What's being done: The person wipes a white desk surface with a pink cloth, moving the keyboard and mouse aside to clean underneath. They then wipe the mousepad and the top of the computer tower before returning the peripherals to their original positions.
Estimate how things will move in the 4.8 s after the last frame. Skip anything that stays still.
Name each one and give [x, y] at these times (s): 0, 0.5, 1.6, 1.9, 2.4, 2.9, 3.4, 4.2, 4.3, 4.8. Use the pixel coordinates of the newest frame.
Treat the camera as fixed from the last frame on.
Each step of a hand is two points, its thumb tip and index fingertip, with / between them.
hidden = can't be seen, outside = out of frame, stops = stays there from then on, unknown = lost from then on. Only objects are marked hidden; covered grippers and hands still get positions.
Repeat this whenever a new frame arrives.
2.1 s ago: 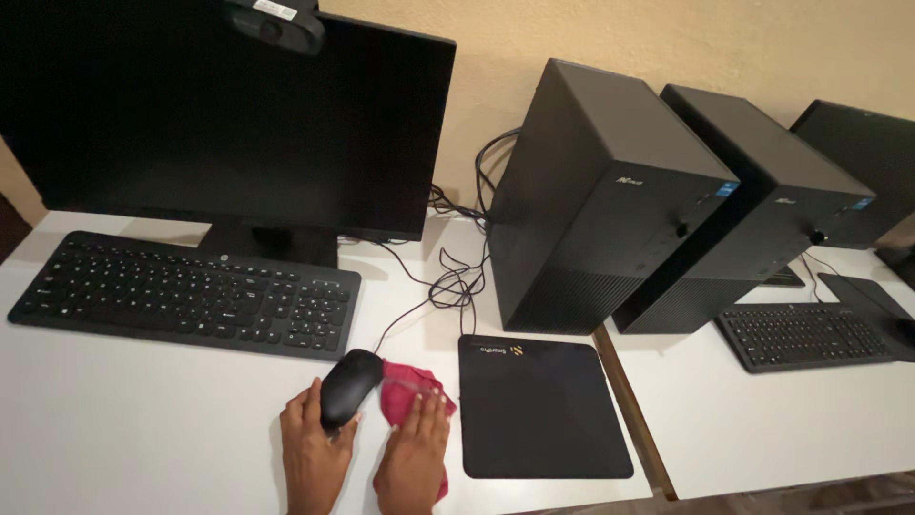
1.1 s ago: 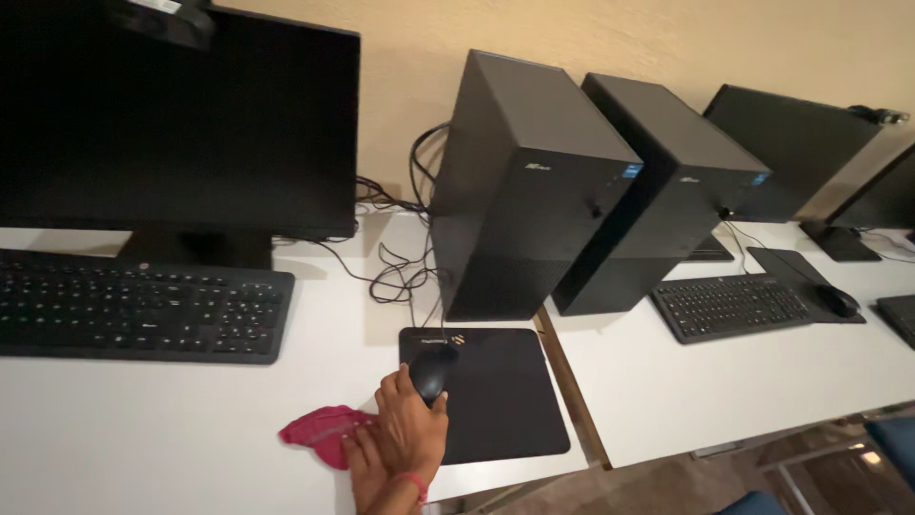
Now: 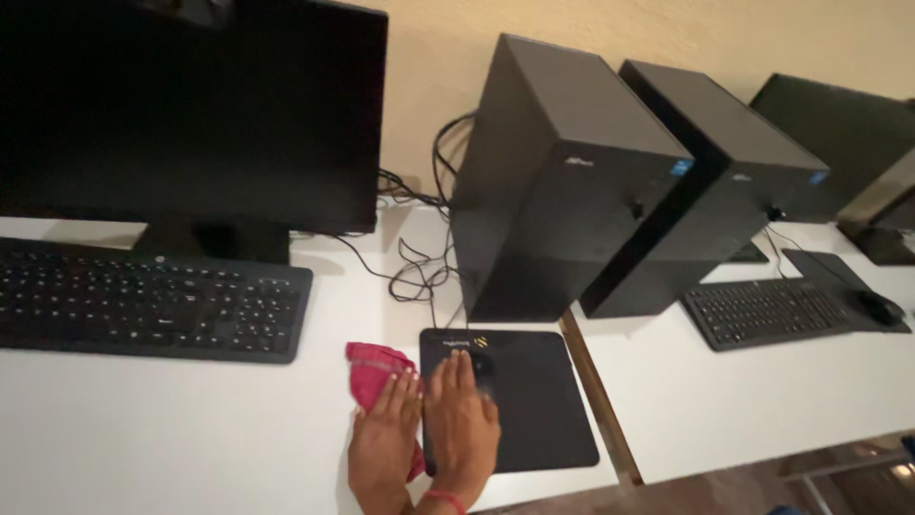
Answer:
pink cloth: [379, 376] [378, 325] [401, 347] [411, 292] [334, 265] [377, 308] [370, 342] [309, 434] [291, 449] [272, 449]
thin black keyboard cable: [369, 270] [369, 270] [355, 273] [340, 259] [323, 261] [320, 282] [372, 318] [351, 335] stops
left hand: [484, 401]/[458, 354] [353, 350]/[351, 327] [391, 290]/[387, 284] [388, 270]/[380, 264] [374, 268]/[369, 265] [374, 290]/[375, 276] [362, 356]/[375, 343] [290, 477]/[292, 424] [271, 493]/[270, 438] [265, 487]/[260, 438]
right hand: [365, 420]/[380, 379] [361, 349]/[393, 325] [354, 372]/[366, 342] [367, 331]/[384, 310] [344, 318]/[347, 299] [343, 357]/[342, 329] [332, 402]/[341, 368] outside/[273, 461] outside/[253, 476] outside/[251, 476]

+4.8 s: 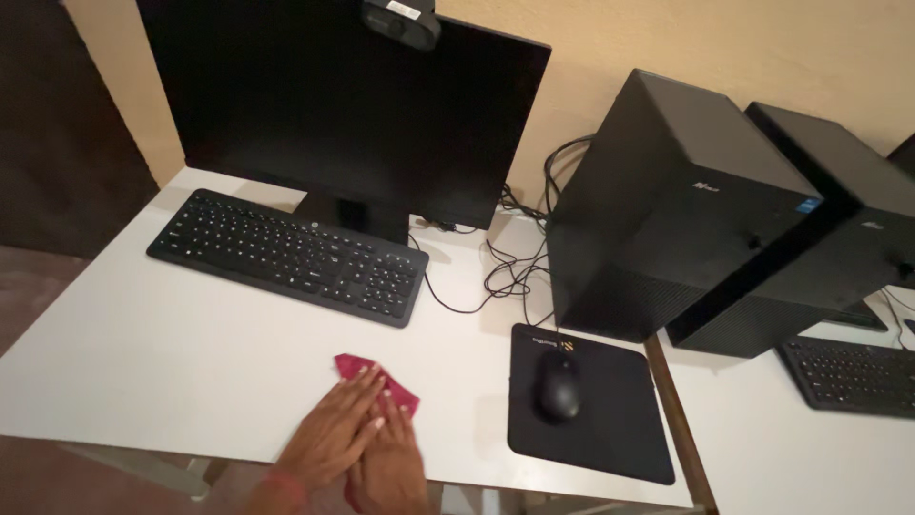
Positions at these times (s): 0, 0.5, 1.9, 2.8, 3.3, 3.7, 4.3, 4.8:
pink cloth: [385, 388] [350, 348] [277, 324] [87, 339] [45, 392] [130, 425] [282, 420] [371, 337]
left hand: [376, 417]/[376, 376] [334, 373]/[338, 333] [261, 352]/[267, 317] [73, 366]/[68, 333] [48, 430]/[31, 396] [118, 452]/[99, 435] [224, 368]/[223, 369] [211, 302]/[182, 281]
right hand: [350, 451]/[363, 406] [306, 401]/[324, 358] [236, 386]/[248, 349] [63, 406]/[74, 359] [65, 456]/[45, 425] [130, 484]/[119, 475] [304, 418]/[293, 402] [387, 337]/[388, 319]

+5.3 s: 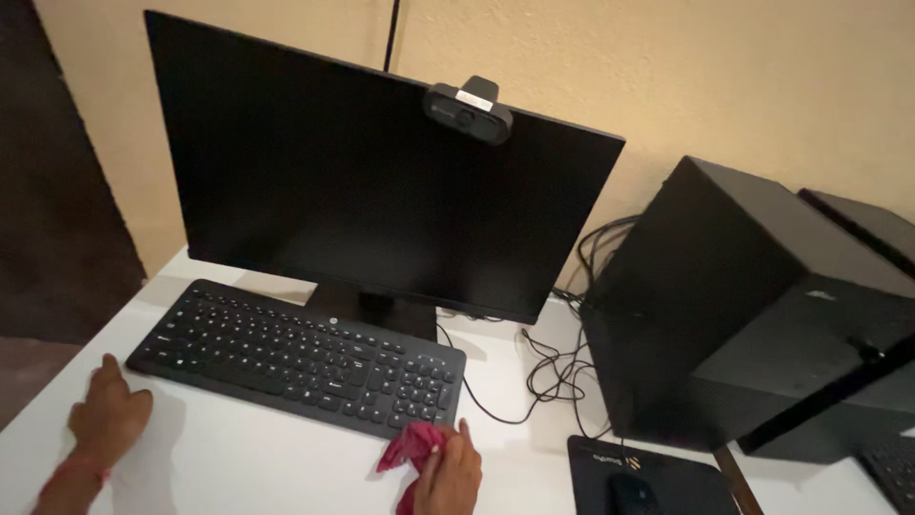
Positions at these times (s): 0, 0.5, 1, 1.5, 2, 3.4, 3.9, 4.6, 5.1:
pink cloth: [412, 451] [441, 445] [419, 465] [422, 486] [514, 439] [577, 389] [784, 243] [871, 258] [793, 218]
black keyboard: [297, 359] [313, 367] [311, 373] [311, 349] stops
left hand: [146, 392]/[108, 351] [152, 404]/[135, 366] [153, 461]/[116, 418] outside/[386, 497] outside/[460, 475] [557, 389]/[550, 366] [731, 261]/[743, 237] [862, 274]/[835, 252] [791, 233]/[756, 215]
right hand: [438, 447]/[450, 423] [464, 441]/[465, 421] [434, 496]/[446, 451] outside/[430, 494] [509, 486]/[521, 446] [597, 401]/[587, 386] [844, 238]/[823, 223] [904, 278]/[894, 261] [815, 225]/[817, 214]

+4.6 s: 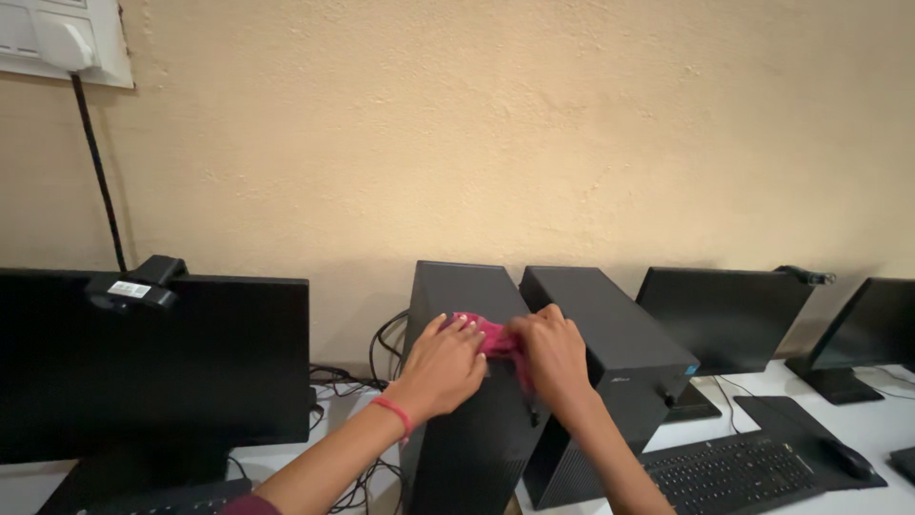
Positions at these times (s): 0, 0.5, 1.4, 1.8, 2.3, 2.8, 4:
pink cloth: [495, 339] [467, 306] [479, 292] [458, 292] [488, 332] [504, 304] [471, 268]
left hand: [481, 358]/[477, 337] [456, 323]/[441, 308] [458, 298]/[455, 290] [429, 305]/[428, 292] [452, 355]/[452, 334] [480, 322]/[485, 304] [445, 269]/[450, 264]
right hand: [519, 350]/[511, 337] [488, 306]/[489, 296] [492, 297]/[497, 278] [479, 294]/[470, 281] [522, 331]/[502, 327] [520, 305]/[518, 297] [494, 288]/[477, 263]

